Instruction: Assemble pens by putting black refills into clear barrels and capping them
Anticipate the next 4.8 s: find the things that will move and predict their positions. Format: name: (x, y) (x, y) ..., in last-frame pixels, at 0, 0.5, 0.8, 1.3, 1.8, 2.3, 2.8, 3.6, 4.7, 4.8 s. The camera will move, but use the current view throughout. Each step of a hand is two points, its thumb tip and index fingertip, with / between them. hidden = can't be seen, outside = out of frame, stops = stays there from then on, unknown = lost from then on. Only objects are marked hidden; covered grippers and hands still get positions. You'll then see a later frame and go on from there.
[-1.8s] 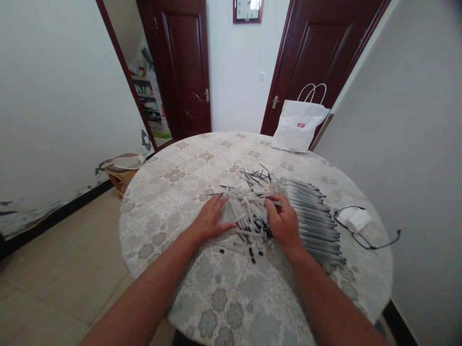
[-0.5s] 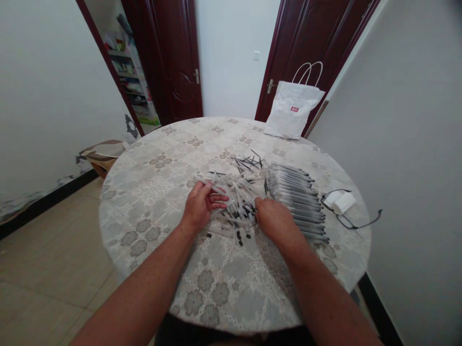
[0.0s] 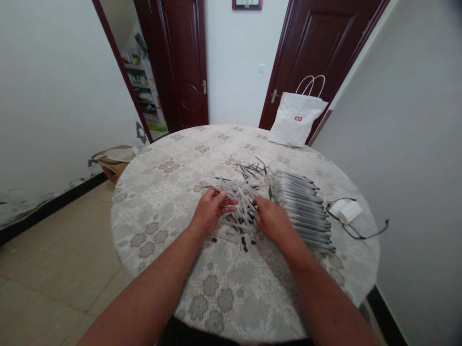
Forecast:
clear pen barrel: (219, 191) (219, 190) (220, 191) (239, 205) (224, 191) (223, 193) (225, 195) stops
left hand: (227, 192)/(224, 194) (222, 189)/(219, 191) (226, 191)/(223, 193) (250, 216)/(248, 212) (223, 191)/(223, 193) (225, 194)/(224, 193) (228, 195)/(225, 194) (233, 198)/(230, 197) stops
right hand: (259, 212)/(255, 208) (249, 206)/(242, 203) (249, 206)/(242, 203) (253, 204)/(244, 198) (261, 235)/(259, 237) (257, 238)/(253, 239) (247, 202)/(247, 200) (246, 205)/(244, 202) stops

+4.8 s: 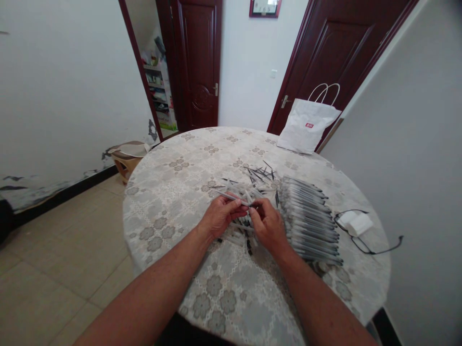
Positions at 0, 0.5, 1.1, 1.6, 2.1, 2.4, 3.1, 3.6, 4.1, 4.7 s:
clear pen barrel: (232, 198) (233, 198) (234, 198) (234, 198) (234, 198) (234, 201) (244, 195) (243, 195) (249, 199) (247, 193)
left hand: (242, 202)/(239, 201) (243, 202)/(239, 201) (243, 202)/(239, 201) (244, 202)/(241, 203) (243, 203)/(240, 203) (245, 205)/(242, 207) (218, 247)/(224, 244) (222, 233)/(225, 232) (222, 221)/(224, 217) (238, 233)/(239, 234)
right hand: (253, 209)/(252, 207) (254, 209)/(251, 209) (254, 208)/(251, 214) (254, 208)/(252, 215) (254, 208)/(253, 220) (251, 212)/(247, 209) (257, 209)/(255, 203) (257, 208)/(255, 204) (256, 208)/(254, 204) (261, 205)/(259, 201)

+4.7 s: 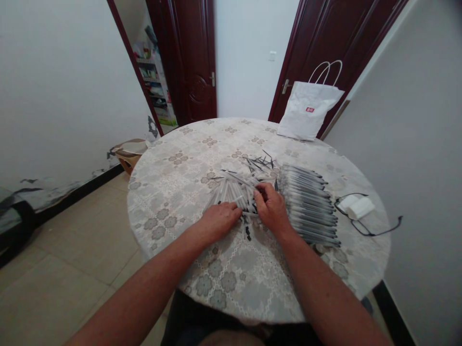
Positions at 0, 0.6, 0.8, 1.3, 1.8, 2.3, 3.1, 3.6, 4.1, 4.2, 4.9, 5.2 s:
clear pen barrel: (244, 182) (238, 182) (236, 182) (235, 185) (233, 187) (236, 202) (328, 178) (311, 180) hidden hidden hidden hidden
small black end cap: hidden (212, 171) (214, 172) (221, 175) hidden hidden hidden hidden hidden hidden hidden hidden
left hand: (237, 220)/(238, 222) (214, 169)/(211, 170) (215, 173)/(213, 173) (221, 176)/(220, 175) (223, 176)/(222, 176) (233, 183)/(232, 180) (250, 210)/(251, 205) (258, 233)/(269, 222) (244, 208)/(249, 202) (243, 205)/(246, 200) (246, 215)/(249, 206) (245, 231)/(250, 203)
right hand: (257, 193)/(256, 189) (253, 196)/(251, 193) (251, 197)/(249, 194) (248, 198)/(244, 194) (246, 196)/(245, 200) (242, 205)/(232, 198) (328, 180)/(339, 165) (321, 186)/(320, 180) (314, 192)/(313, 191) (315, 191)/(314, 190) (257, 207)/(258, 198) (253, 206)/(254, 195)

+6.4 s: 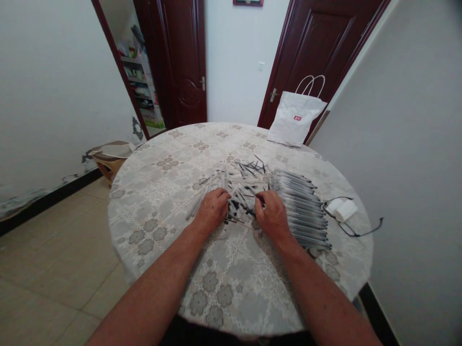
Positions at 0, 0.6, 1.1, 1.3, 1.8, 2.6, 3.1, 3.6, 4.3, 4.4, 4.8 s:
clear pen barrel: hidden (223, 181) (214, 188) (213, 188) (213, 188) (227, 197) (214, 191) (213, 191) (219, 193) (220, 192) (222, 195)
left hand: (227, 203)/(233, 200) (225, 195)/(230, 188) (215, 186)/(210, 185) (215, 187)/(210, 187) (216, 188)/(212, 189) (234, 199)/(229, 197) (217, 188)/(214, 190) (216, 186)/(213, 189) (225, 190)/(220, 193) (226, 191)/(221, 193) (229, 193)/(224, 194)
right hand: (260, 199)/(255, 199) (262, 197)/(260, 194) (261, 198)/(258, 196) (261, 197)/(259, 195) (263, 196)/(261, 195) (244, 208)/(245, 207) (240, 215)/(237, 213) (239, 216)/(238, 215) (246, 206)/(242, 202) stops

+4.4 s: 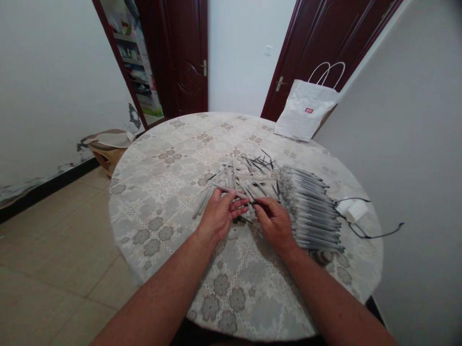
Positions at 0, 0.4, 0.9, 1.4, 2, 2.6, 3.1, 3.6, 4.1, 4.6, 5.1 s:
clear pen barrel: (231, 191) (233, 194) (234, 194) (236, 195) (236, 196) stops
left hand: (239, 191)/(232, 192) (241, 193)/(235, 193) (243, 193)/(236, 193) (245, 194)/(237, 194) (245, 195)/(238, 195) (247, 196)/(239, 195) (248, 197)/(240, 195) stops
right hand: (258, 208)/(254, 202) (256, 206)/(255, 203) (257, 207)/(255, 203) (257, 206)/(255, 203) (258, 206)/(256, 203) (260, 205)/(257, 203) (260, 206)/(257, 209) (260, 206)/(256, 208) (260, 206)/(256, 211) (260, 206)/(257, 213) (261, 205)/(258, 216)

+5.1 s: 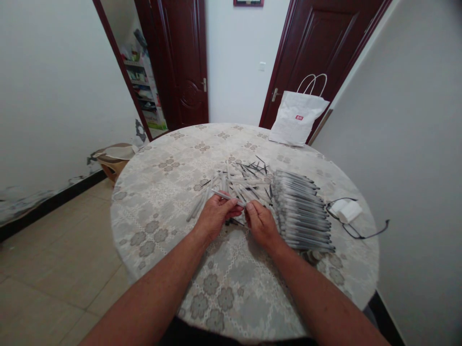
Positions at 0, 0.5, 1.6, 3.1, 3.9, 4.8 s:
clear pen barrel: (229, 198) (227, 197) (232, 196) (249, 188) (242, 192) (249, 184)
left hand: (238, 200)/(231, 198) (238, 200)/(230, 199) (236, 196)/(234, 200) (226, 227)/(230, 224) (222, 218)/(226, 216) (242, 216)/(242, 217)
right hand: (249, 206)/(247, 217) (248, 207)/(247, 216) (245, 209)/(243, 209) (254, 205)/(254, 200) (252, 206)/(250, 203) (259, 204)/(257, 197)

